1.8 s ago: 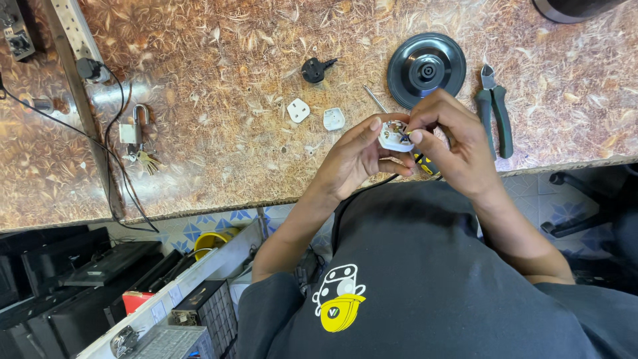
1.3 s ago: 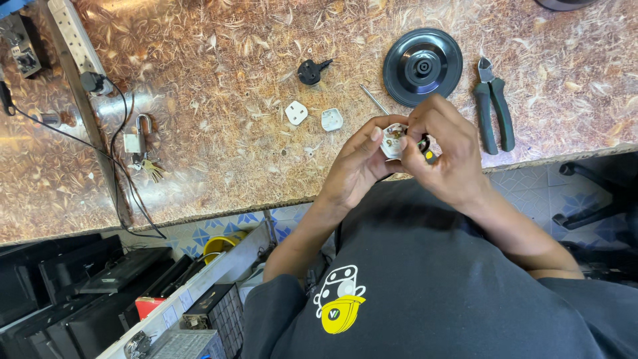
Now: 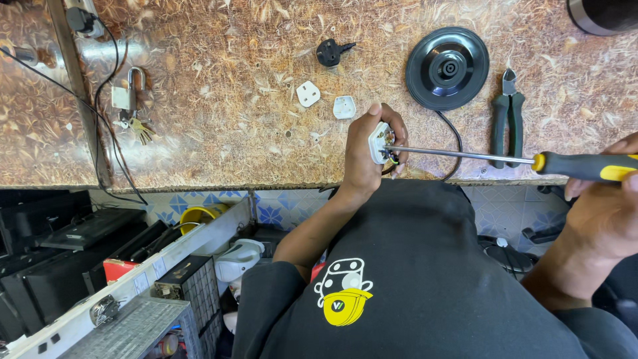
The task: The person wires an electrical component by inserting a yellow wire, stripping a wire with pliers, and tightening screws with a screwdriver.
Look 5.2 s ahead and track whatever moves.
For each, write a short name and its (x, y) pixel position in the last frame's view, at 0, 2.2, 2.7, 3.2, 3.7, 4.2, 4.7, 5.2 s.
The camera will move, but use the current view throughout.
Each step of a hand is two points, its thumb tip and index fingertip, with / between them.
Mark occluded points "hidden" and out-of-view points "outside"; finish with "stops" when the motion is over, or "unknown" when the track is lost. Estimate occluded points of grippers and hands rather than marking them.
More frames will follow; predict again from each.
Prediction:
open white electrical plug: (381, 143) (395, 145) (396, 145) (396, 143) (397, 144) (394, 142) (387, 131) (364, 121)
black and yellow screwdriver: (536, 163) hidden hidden (542, 140) (546, 138) (542, 139) (563, 113) (455, 117)
black power cord: (389, 170) (397, 172) (397, 174) (397, 173) (398, 173) (397, 171) (392, 162) (388, 144)
left hand: (378, 107)/(401, 138) (399, 109)/(413, 142) (400, 108)/(414, 140) (399, 107)/(413, 139) (400, 108)/(415, 139) (397, 106)/(413, 136) (375, 95)/(401, 123) (332, 101)/(371, 109)

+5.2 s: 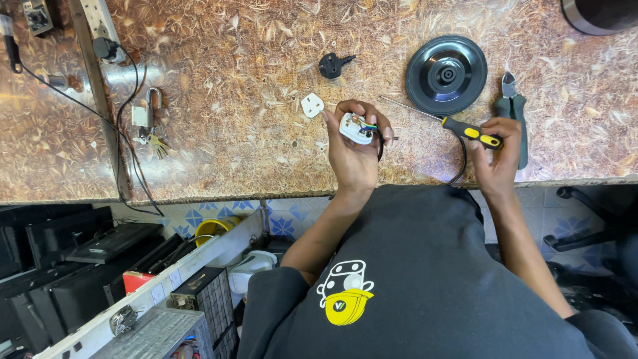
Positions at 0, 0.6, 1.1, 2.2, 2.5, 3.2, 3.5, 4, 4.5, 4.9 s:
open white electrical plug: (357, 129) (379, 142) (378, 147) (383, 156) (383, 155) (383, 155) (393, 147) (408, 132) (419, 134) (419, 133)
black and yellow screwdriver: (445, 122) (415, 134) stops
black power cord: (381, 150) (401, 159) (405, 176) (422, 169) (421, 170) (419, 172) (421, 169) (427, 159) (405, 194) (405, 196)
left hand: (327, 112)/(364, 117) (338, 127)/(378, 125) (338, 137)/(379, 132) (347, 145)/(388, 142) (348, 146)/(390, 143) (349, 149)/(391, 142) (351, 152)/(397, 123) (393, 136)/(412, 105) (397, 147)/(420, 106) (401, 144)/(420, 108)
right hand: (476, 139)/(486, 133) (427, 143)/(412, 133) (403, 146)/(402, 138) (391, 159)/(395, 157) (392, 160)/(395, 159) (390, 161)/(394, 159) (396, 153)/(399, 153) (407, 140)/(407, 140) (410, 150)/(407, 146) (414, 155)/(406, 148)

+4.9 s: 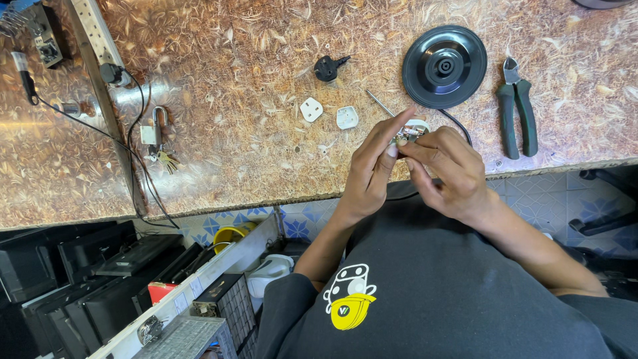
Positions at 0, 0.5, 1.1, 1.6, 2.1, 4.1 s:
open white electrical plug: (412, 133) (407, 132) (405, 135) (406, 132) (403, 128) (392, 122)
black and yellow screwdriver: (387, 111) (387, 111) (387, 111) (387, 111) (387, 111) (495, 170)
black power cord: (404, 196) (403, 187) (408, 185) (409, 180) (417, 171) (407, 154)
left hand: (394, 145)/(410, 108) (398, 146)/(407, 103) (396, 142)/(403, 106) (401, 139)/(407, 102) (396, 133)/(402, 101) (392, 130)/(394, 104)
right hand: (409, 155)/(400, 149) (410, 149)/(405, 146) (417, 141)/(412, 136) (413, 139)/(415, 130) (438, 141)/(446, 133) (593, 228)/(578, 180)

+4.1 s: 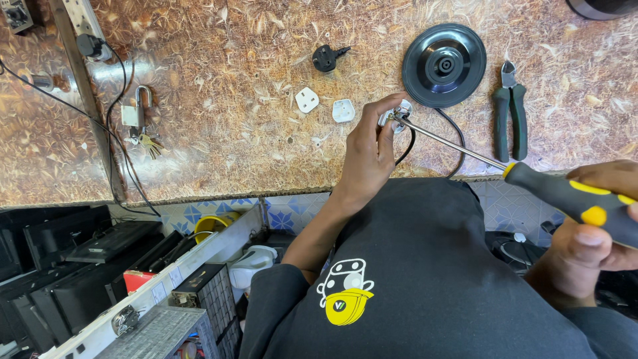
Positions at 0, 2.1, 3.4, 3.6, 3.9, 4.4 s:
open white electrical plug: (396, 116) (390, 124) stops
black and yellow screwdriver: (509, 172) (502, 152) (485, 157) (490, 159) (489, 160) (492, 154)
left hand: (394, 124)/(399, 98) (388, 127)/(395, 108) stops
right hand: (593, 234)/(576, 185) (578, 186)/(589, 138) (552, 191)/(552, 168) (532, 204)/(564, 153) (545, 195)/(556, 158) (547, 200)/(571, 158)

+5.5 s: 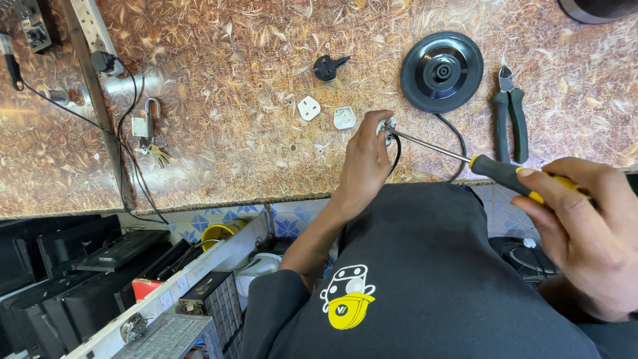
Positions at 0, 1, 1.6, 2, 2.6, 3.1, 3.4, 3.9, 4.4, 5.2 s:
open white electrical plug: (386, 130) (381, 127) (387, 125) (390, 124) (409, 132) (418, 134) (416, 134) (407, 128) (428, 130) (440, 135)
black and yellow screwdriver: (474, 163) (477, 168) (481, 178) (479, 177) (470, 139) (433, 148) (438, 143) (445, 132) (481, 120) (469, 110)
black power cord: (397, 158) (387, 155) (391, 148) (393, 148) (414, 174) (416, 184) (418, 181) (413, 175) (420, 155) (433, 163)
left hand: (385, 135)/(391, 116) (376, 140)/(386, 113) (378, 149)/(394, 101) (383, 140)/(393, 98) (400, 134)/(413, 106) (401, 136)/(421, 105) (397, 136)/(417, 105) (405, 139)/(407, 100) (409, 145)/(432, 119) (424, 146)/(450, 122)
right hand: (521, 198)/(530, 165) (504, 206)/(526, 168) (498, 207)/(496, 189) (508, 193)/(476, 202) (438, 161)/(452, 158) (422, 156)/(428, 151) (427, 154)/(436, 150) (420, 151)/(428, 143) (442, 138)/(445, 135) (431, 138)/(440, 126)

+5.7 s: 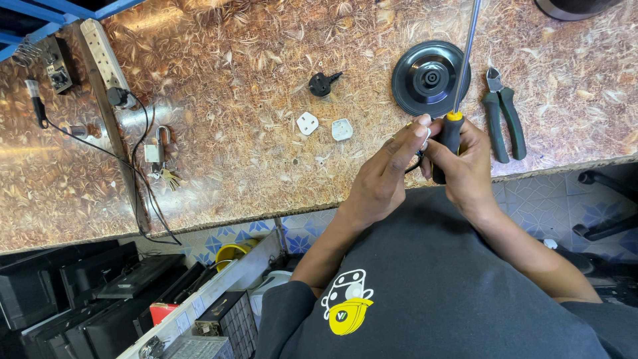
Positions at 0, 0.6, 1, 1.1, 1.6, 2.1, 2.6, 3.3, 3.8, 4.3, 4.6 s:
open white electrical plug: (423, 142) (425, 141) (421, 138) (415, 138) (398, 132) (399, 132) (407, 137) (416, 131) (408, 130) (401, 128) (396, 127)
black and yellow screwdriver: (455, 114) (450, 128) (448, 132) (444, 133) (429, 142) (462, 114) (469, 110) (479, 111) (466, 114) (446, 123) (455, 124)
left hand: (409, 151)/(427, 129) (405, 153)/(426, 127) (406, 154)/(417, 122) (407, 154)/(414, 120) (398, 147)/(394, 103) (400, 148)/(392, 100) (404, 152)/(397, 104) (409, 145)/(404, 103) (406, 143)/(394, 101) (399, 142)/(386, 101) (394, 140)/(379, 100)
right hand: (419, 140)/(426, 135) (424, 143)/(431, 144) (420, 147)/(428, 148) (420, 145)/(430, 149) (418, 144)/(422, 146) (424, 136)/(428, 121) (425, 144)/(430, 122) (433, 134)/(442, 128) (431, 136)/(431, 132) (416, 148)/(422, 138) (418, 148)/(422, 136)

